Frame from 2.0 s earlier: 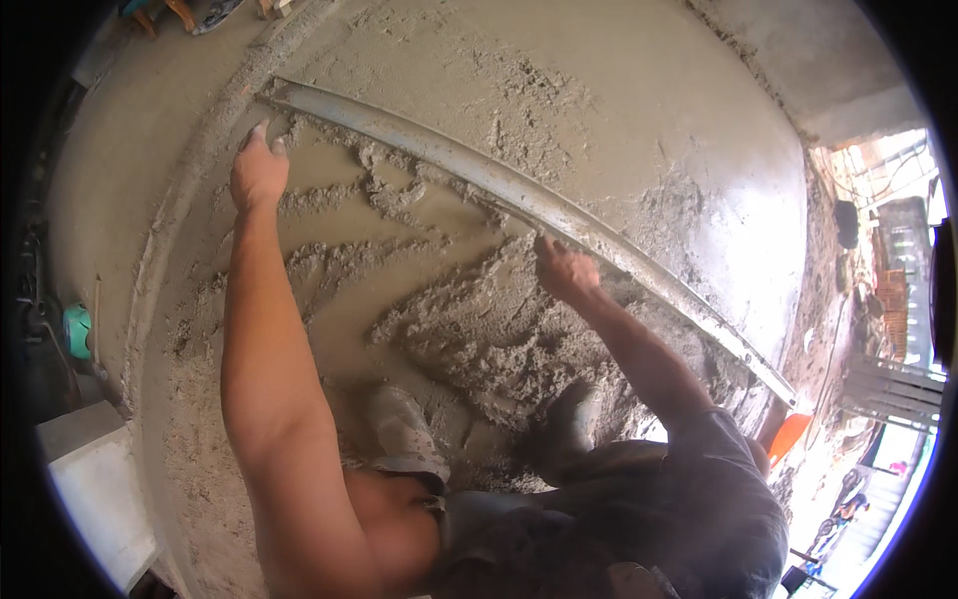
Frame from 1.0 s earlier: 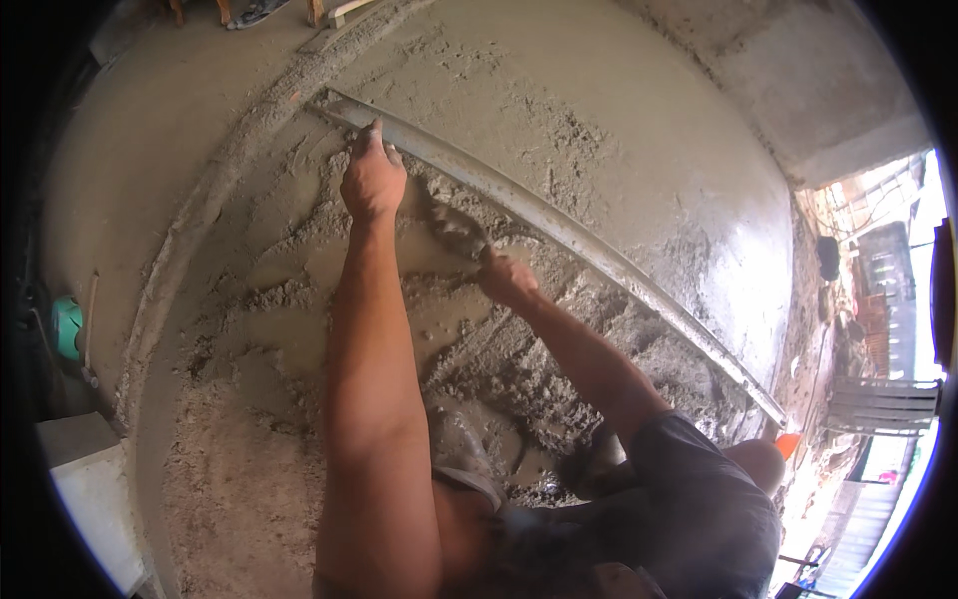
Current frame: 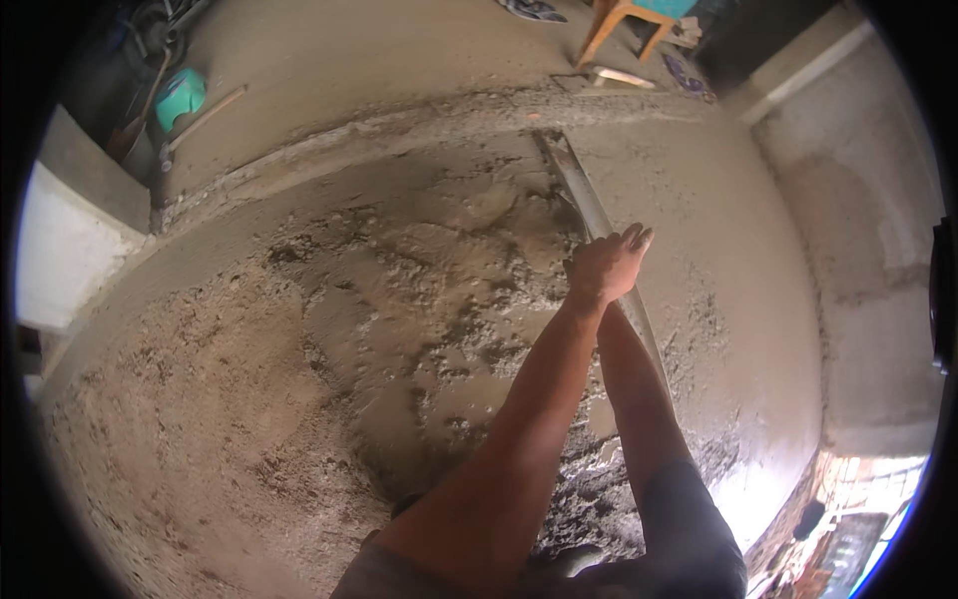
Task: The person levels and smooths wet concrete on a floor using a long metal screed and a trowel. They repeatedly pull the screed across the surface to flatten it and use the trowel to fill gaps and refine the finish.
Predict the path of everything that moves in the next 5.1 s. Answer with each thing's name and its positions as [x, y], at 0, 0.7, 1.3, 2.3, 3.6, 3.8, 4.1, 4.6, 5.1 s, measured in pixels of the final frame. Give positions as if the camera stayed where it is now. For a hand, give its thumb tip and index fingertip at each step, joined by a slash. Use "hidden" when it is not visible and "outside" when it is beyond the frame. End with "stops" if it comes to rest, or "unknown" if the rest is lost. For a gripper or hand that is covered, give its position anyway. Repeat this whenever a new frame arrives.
wooden-handled trowel: [513, 292] [422, 266] [573, 353] [592, 514] [605, 480] [625, 579] [628, 538] [653, 574] [644, 585]
left hand: [635, 258]/[647, 230] [614, 232]/[626, 205] [619, 233]/[622, 206] [691, 344]/[706, 333] [693, 374]/[697, 361] [685, 364]/[697, 352] [690, 354]/[703, 344] [658, 308]/[672, 299] [666, 311]/[678, 296]
right hand: [603, 238]/[620, 228] [441, 295]/[443, 281] [594, 379]/[590, 372] [577, 525]/[566, 524] [595, 506]/[588, 509] [608, 578]/[600, 576] [627, 540]/[618, 538] [643, 571]/[638, 569] [644, 575]/[637, 572]

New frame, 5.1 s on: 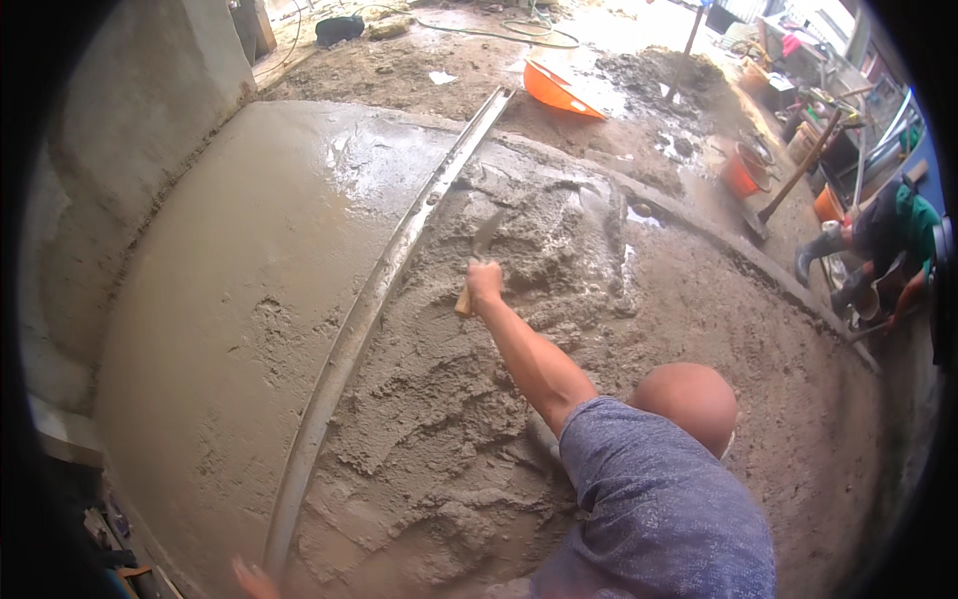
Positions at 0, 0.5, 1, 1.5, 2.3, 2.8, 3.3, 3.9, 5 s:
long metal screed: [356, 329] [356, 329] [356, 329] [356, 329] [356, 329] [356, 329] [356, 329] [398, 304] [364, 369]
wooden-handled trowel: [482, 247] [505, 219] [472, 198] [599, 220] [498, 194] [607, 215] [567, 262] [527, 172] [612, 304]
left hand: [256, 565]/[241, 558] [336, 398]/[326, 380] [365, 368]/[357, 367] [364, 371]/[357, 372] [360, 369]/[355, 370] [371, 364]/[364, 365] [362, 363]/[357, 364] [372, 355]/[368, 356] [315, 491]/[306, 489]
right hand: [468, 265]/[471, 272] [488, 228]/[494, 236] [468, 187]/[468, 195] [564, 219]/[565, 224] [499, 193]/[498, 199] [596, 219]/[596, 228] [557, 271]/[558, 281] [543, 186]/[543, 185] [615, 321]/[613, 304]

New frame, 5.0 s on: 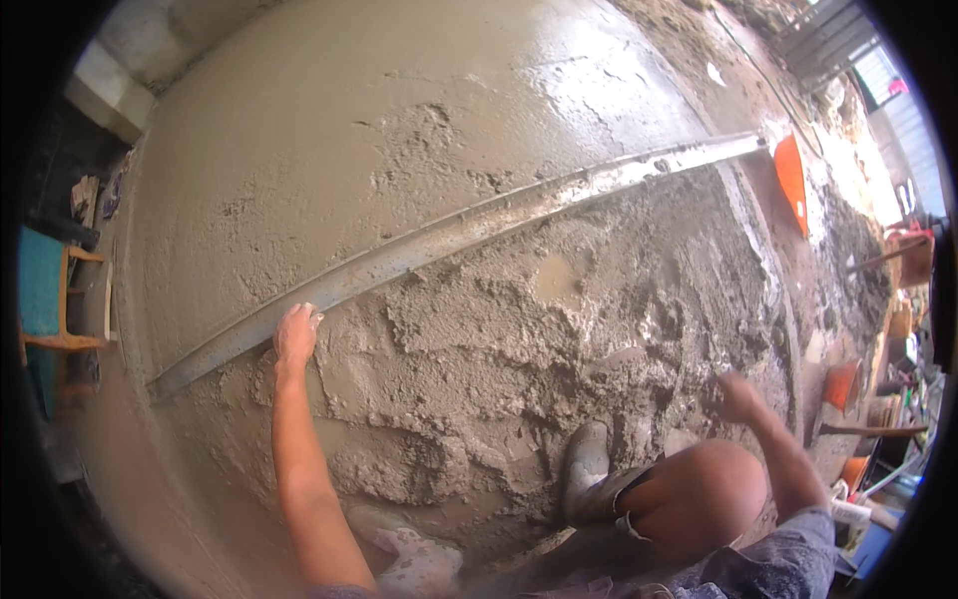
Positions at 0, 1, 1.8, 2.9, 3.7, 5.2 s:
long metal screed: [446, 237] [461, 255] [443, 282] [473, 350] [459, 232] [478, 273]
wooden-handled trowel: [713, 383] hidden hidden hidden hidden [691, 444]
left hand: [316, 318]/[307, 309] [325, 346]/[319, 338] [310, 365]/[306, 360] [364, 421]/[361, 416] [322, 305]/[316, 302] [309, 358]/[306, 351]
right hand: [704, 399]/[710, 383] [601, 214]/[604, 211] [602, 237]/[599, 236] [656, 283]/[655, 281] [619, 206]/[613, 204] [603, 241]/[600, 243]

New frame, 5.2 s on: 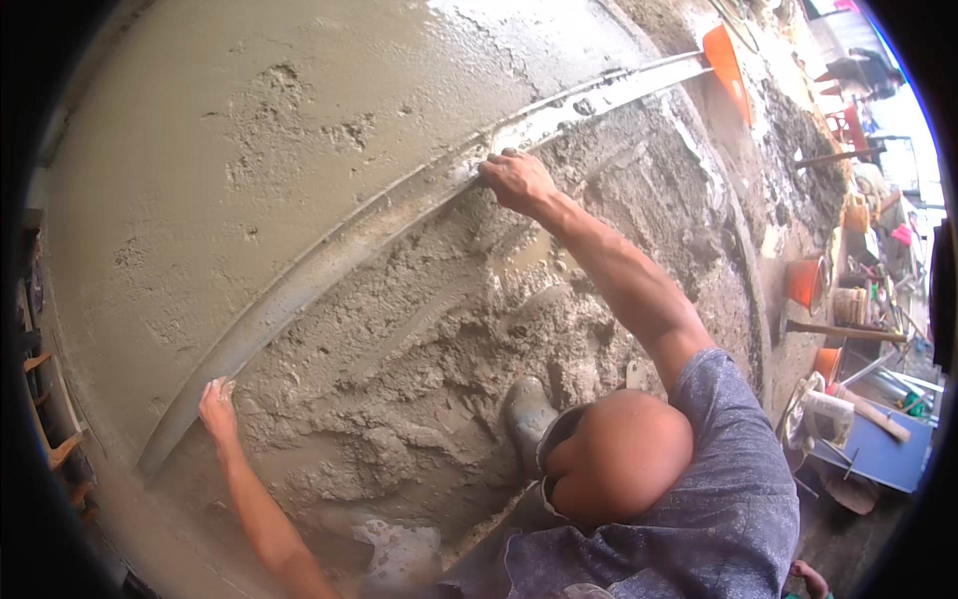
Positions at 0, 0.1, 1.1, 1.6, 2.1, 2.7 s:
long metal screed: [353, 243] [359, 242] [399, 269] [400, 281] [409, 284] [406, 301]
left hand: [228, 379]/[224, 373] [229, 386]/[225, 380] [271, 403]/[263, 397] [261, 425]/[256, 416] [270, 431]/[267, 421] [270, 437]/[268, 431]
right hand: [496, 168]/[493, 170] [497, 175]/[494, 175] [546, 190]/[550, 198] [519, 223]/[521, 222] [538, 220]/[542, 223] [533, 234]/[542, 240]

